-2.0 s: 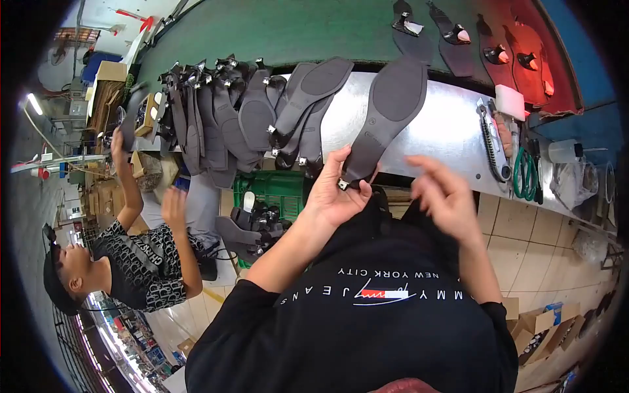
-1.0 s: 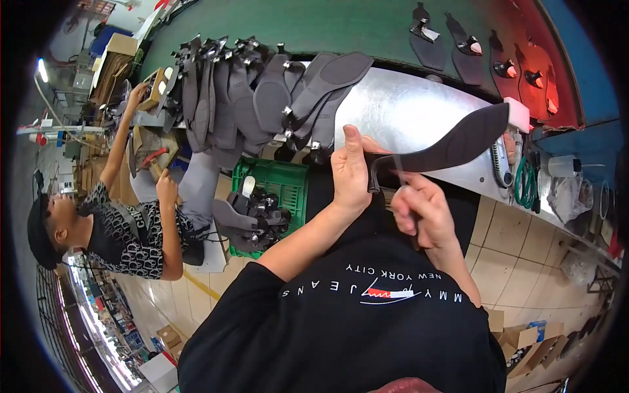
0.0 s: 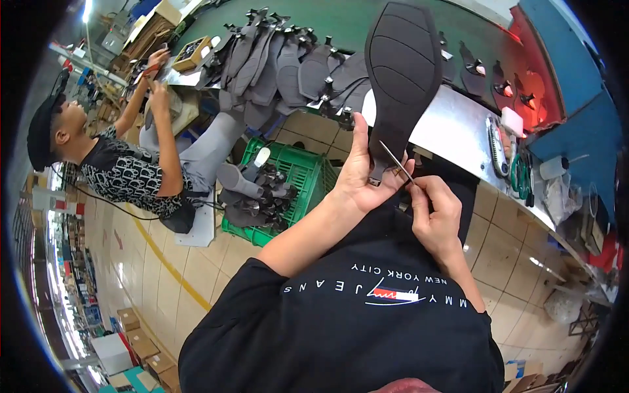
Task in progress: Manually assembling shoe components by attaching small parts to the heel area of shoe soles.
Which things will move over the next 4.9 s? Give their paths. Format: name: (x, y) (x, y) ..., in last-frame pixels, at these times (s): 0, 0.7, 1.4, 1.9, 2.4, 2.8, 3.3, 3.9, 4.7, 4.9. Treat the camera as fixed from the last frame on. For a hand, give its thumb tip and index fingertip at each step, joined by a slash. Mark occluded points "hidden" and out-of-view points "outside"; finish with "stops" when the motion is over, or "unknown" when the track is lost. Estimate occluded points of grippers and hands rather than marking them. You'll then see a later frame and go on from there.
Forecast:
dark grey shoe sole with black heel: (401, 90) (422, 107) (440, 125) (358, 75) stops
dark grey shoe sole with black heel: (446, 61) (446, 61) (446, 61) (446, 61) (435, 60) (441, 54) (470, 132) (437, 137) stops
metal awl with wooden handle: (410, 178) (412, 165) (421, 150) (464, 125) (474, 125) (473, 126) (477, 128) (482, 132) stops
left hand: (356, 113)/(387, 134) (371, 110)/(401, 126) (419, 124)/(424, 129) (361, 48)/(347, 34) (435, 54)/(429, 45) (443, 55)/(437, 46) (453, 121)/(459, 112) (411, 119)/(418, 103) (416, 126)/(423, 109) (417, 127)/(427, 108)
right hand: (418, 187)/(418, 185) (409, 185)/(412, 166) (415, 152)/(420, 126) (470, 136)/(467, 121) (473, 141)/(475, 124) (471, 140)/(472, 124) (492, 122)/(492, 119) (444, 151)/(453, 120) stops

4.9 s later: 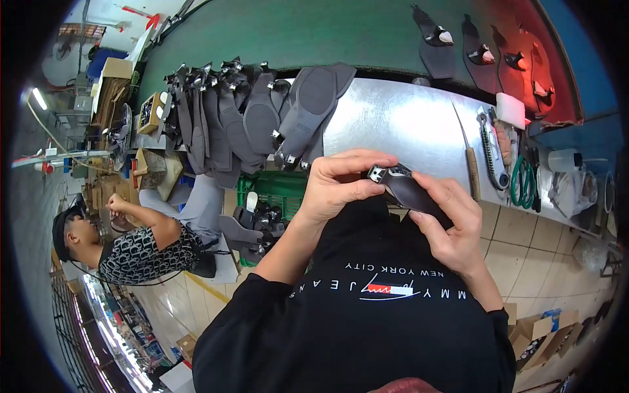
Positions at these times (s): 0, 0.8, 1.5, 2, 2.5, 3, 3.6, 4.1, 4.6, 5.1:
dark grey shoe sole with black heel: (411, 192) (411, 199) (400, 188) (400, 188) (407, 185) (408, 186) (399, 197) (405, 200) (401, 187) (409, 153)
metal awl with wooden handle: (470, 151) (470, 151) (470, 151) (470, 151) (470, 151) (470, 151) (470, 151) (470, 151) (470, 151) (438, 168)
left hand: (378, 191)/(387, 162) (377, 196)/(398, 173) (379, 188)/(392, 160) (380, 182)/(392, 158) (384, 179)/(395, 157) (381, 169)/(392, 143) (386, 183)/(400, 181) (395, 195)/(396, 189) (379, 176)/(377, 172) (358, 167)/(367, 159)
right hand: (419, 213)/(421, 174) (415, 210)/(416, 180) (408, 205)/(403, 192) (400, 208)/(404, 193) (407, 203)/(407, 193) (410, 207)/(411, 195) (409, 201)/(422, 197) (410, 202)/(422, 196) (424, 174)/(424, 167) (471, 154)/(474, 136)

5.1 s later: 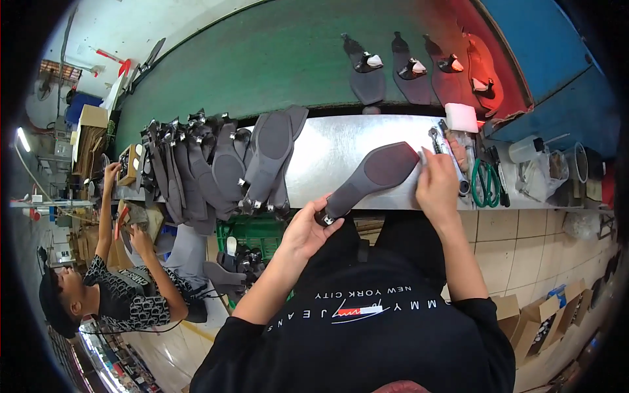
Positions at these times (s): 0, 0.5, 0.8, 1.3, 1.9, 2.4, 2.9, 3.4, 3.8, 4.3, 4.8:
dark grey shoe sole with black heel: (370, 179) (380, 148) (392, 156) (397, 191) (400, 192) (304, 138) (317, 133) (337, 149) (315, 146) (324, 154) (323, 153)
metal awl with wooden handle: (397, 187) (364, 212) (367, 206) (380, 214) (347, 238) (360, 212) (340, 254) (379, 203) (375, 213) stops
left hand: (322, 200)/(331, 191) (335, 184)/(339, 190) (327, 177)/(341, 187) (284, 178)/(344, 195) (270, 170)/(326, 191) (306, 163)/(325, 192) (305, 153)/(334, 174) (344, 168)/(364, 164) (362, 197)/(352, 160) (363, 205)/(354, 169) (364, 206)/(356, 172)
right hand: (429, 168)/(429, 150) (368, 218)/(364, 189) (370, 220)/(361, 194) (380, 219)/(360, 223) (359, 240)/(353, 238) (366, 222)/(369, 221) (354, 250)/(356, 249) (380, 207)/(374, 178) (379, 215)/(370, 185) (381, 213)/(368, 198) (381, 215)/(367, 202)

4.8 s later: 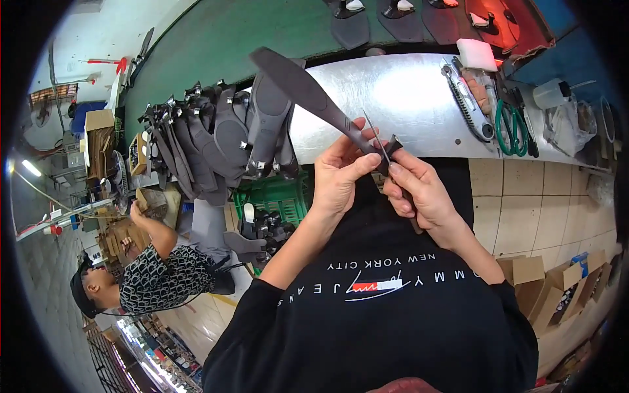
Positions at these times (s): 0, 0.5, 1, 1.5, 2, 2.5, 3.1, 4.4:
dark grey shoe sole with black heel: (320, 103) (345, 115) (402, 184) hidden hidden hidden hidden hidden
dark grey shoe sole with black heel: (348, 18) (348, 18) (348, 18) (348, 18) (348, 18) (348, 18) (329, 16) (373, 171)
metal awl with wooden handle: (389, 163) (398, 149) (440, 162) hidden hidden hidden (419, 98) (444, 106)
left hand: (373, 156)/(361, 121) (356, 141)/(367, 128) (330, 201)/(358, 184) (314, 121)/(347, 125) (344, 120)/(357, 116) (347, 34)/(344, 31) (330, 11)/(318, 1) (343, 173)/(341, 145)
right hand: (393, 165)/(376, 153) (404, 153)/(386, 150) (455, 185)/(445, 155) unknown

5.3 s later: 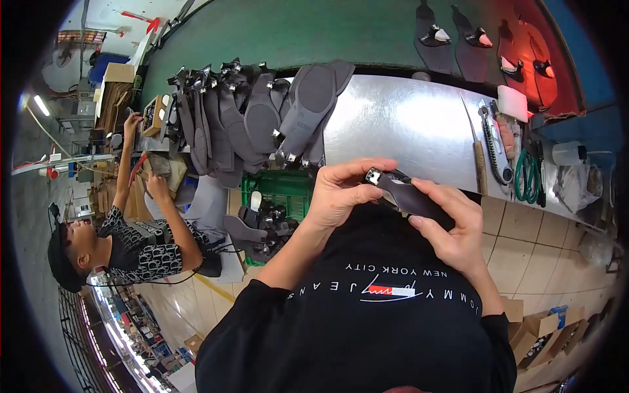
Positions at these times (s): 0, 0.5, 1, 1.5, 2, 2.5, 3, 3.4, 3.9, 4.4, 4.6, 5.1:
dark grey shoe sole with black heel: (411, 197) (413, 203) (412, 209) (410, 202) (407, 201) (409, 193) (403, 202) (399, 210) (406, 209) (379, 197) (409, 148) (377, 129)
left hand: (378, 193)/(384, 166) (378, 201)/(389, 175) (378, 206)/(398, 189) (379, 193)/(397, 169) (382, 191)/(394, 167) (384, 185)/(396, 163) (378, 185)/(399, 178) (382, 192)/(404, 190) (393, 199)/(399, 197) (364, 190)/(370, 188) (357, 160)/(362, 151) (339, 168)/(351, 155)
right hand: (417, 220)/(421, 183) (417, 218)/(420, 183) (415, 219)/(419, 191) (412, 210)/(410, 191) (406, 220)/(407, 201) (405, 212)/(409, 201) (412, 207)/(423, 206) (410, 212)/(419, 212) (409, 210)/(421, 206) (388, 199)/(398, 191) (471, 139)/(473, 119) (467, 136)/(467, 117)

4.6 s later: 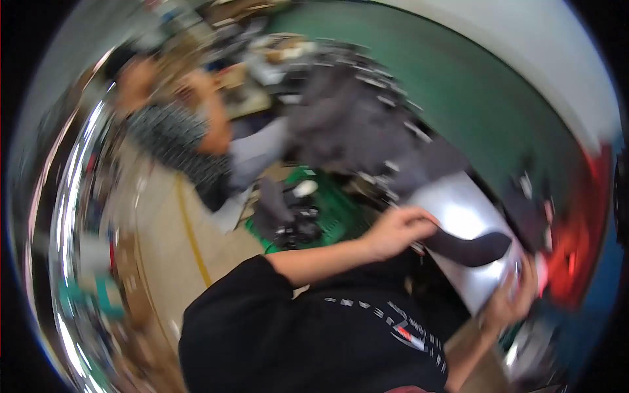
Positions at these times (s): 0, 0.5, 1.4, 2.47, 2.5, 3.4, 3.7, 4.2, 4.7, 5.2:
dark grey shoe sole with black heel: (421, 169) (421, 169) (421, 169) (421, 169) (421, 169) (421, 169) (421, 169) (421, 169) (421, 169) (447, 193)
dark grey shoe sole with black heel: (464, 250) (456, 221) (459, 231) (468, 264) (469, 265) (490, 196) (458, 128) (424, 134) (402, 146) (426, 183)
metal awl with wooden handle: hidden hidden (435, 261) (426, 258) (425, 260) (450, 264) (458, 265) (496, 252) (436, 232) hidden
small stack of dark grey heeled soles: (409, 188) (409, 188) (409, 188) (409, 188) (409, 188) (409, 188) (409, 188) (409, 188) (409, 188) (462, 182)
left hand: (430, 232)/(435, 228) (412, 227)/(424, 224) (412, 232)/(416, 240) (407, 183)/(431, 228) (406, 181)/(431, 227) (439, 190)/(450, 214) (405, 135)/(416, 146) (406, 139)/(395, 111) (397, 153)/(391, 155) (423, 211)/(424, 195)
right hand: (505, 271)/(515, 260) (496, 267)/(505, 254) (428, 272)/(424, 260) (427, 268)/(428, 263) (425, 270)/(426, 265) (409, 277)/(410, 277) (453, 272)/(447, 278) (494, 263)/(496, 254) (435, 203)/(429, 198) (429, 207)/(431, 206)

